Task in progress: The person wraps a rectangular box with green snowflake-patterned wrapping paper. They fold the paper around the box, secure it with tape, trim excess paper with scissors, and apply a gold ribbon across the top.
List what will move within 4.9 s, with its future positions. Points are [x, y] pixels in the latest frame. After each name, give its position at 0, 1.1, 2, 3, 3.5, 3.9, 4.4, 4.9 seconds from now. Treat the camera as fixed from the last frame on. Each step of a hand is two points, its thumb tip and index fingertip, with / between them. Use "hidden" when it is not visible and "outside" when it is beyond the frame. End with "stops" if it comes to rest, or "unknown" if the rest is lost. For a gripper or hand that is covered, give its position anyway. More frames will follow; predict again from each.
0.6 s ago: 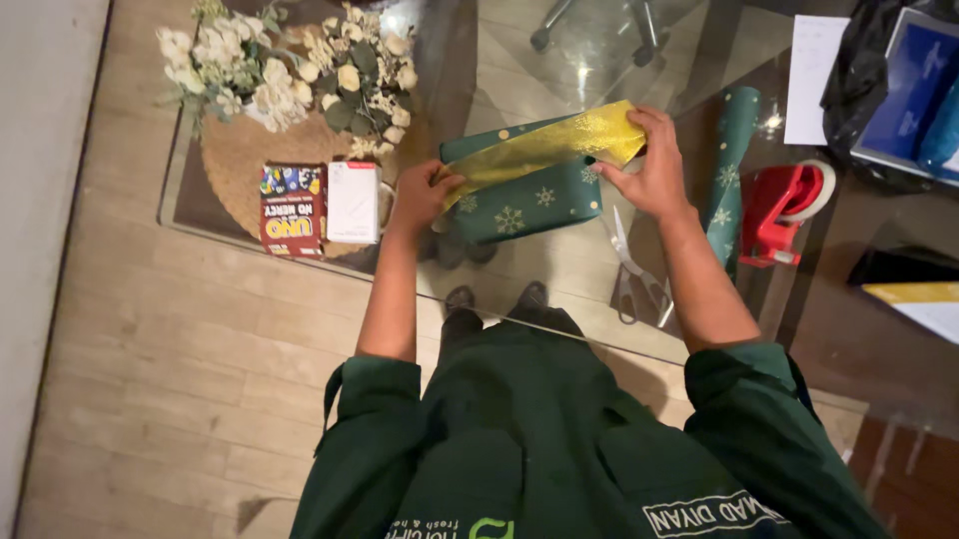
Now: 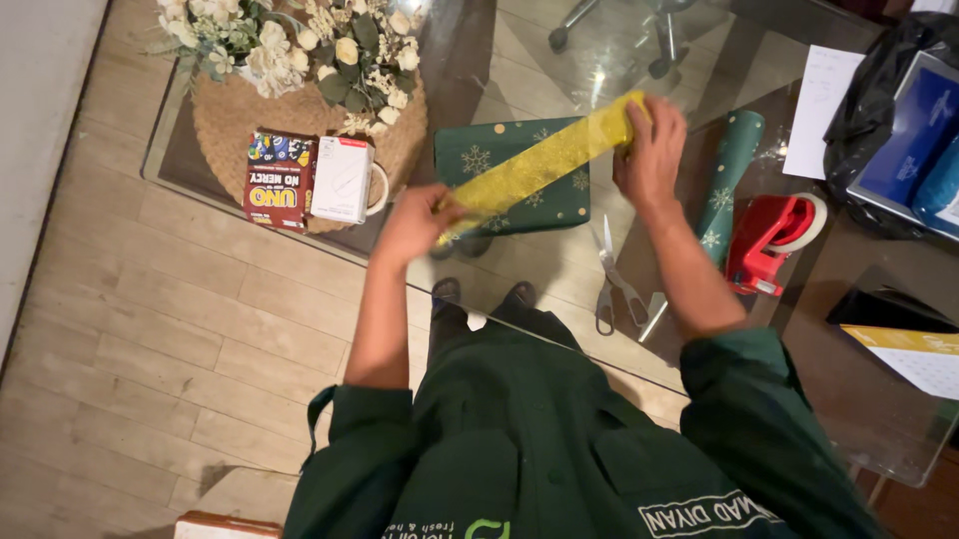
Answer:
box wrapped in green snowflake paper: [512, 177] [512, 159] [537, 170] [544, 168] [554, 170] [564, 172] [569, 184] [573, 215]
roll of gold ribbon: [629, 120] hidden hidden [587, 236] [596, 239] [605, 236] [608, 236] [633, 201]
left hand: [463, 212]/[446, 215] [467, 209]/[463, 211] [477, 181]/[481, 193] [519, 123]/[528, 130] [534, 129]/[546, 132] [549, 138]/[553, 154] [565, 148]/[564, 164] [588, 179]/[583, 194]
right hand: [625, 145]/[631, 105] [576, 176]/[553, 142] [579, 225]/[572, 206] [599, 217]/[591, 224] [620, 225]/[606, 224] [637, 226]/[620, 217] [577, 252]/[649, 214] [647, 216]/[683, 182]

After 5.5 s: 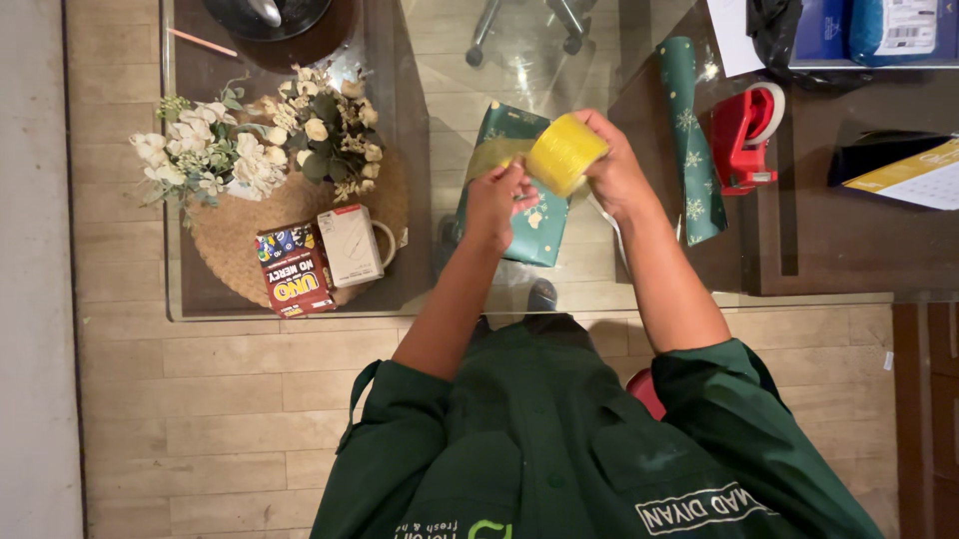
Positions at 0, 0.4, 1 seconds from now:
box wrapped in green snowflake paper: [515, 187] [520, 192] [534, 190]
left hand: [520, 160]/[528, 168] [500, 179]/[486, 145] [466, 153]/[470, 143]

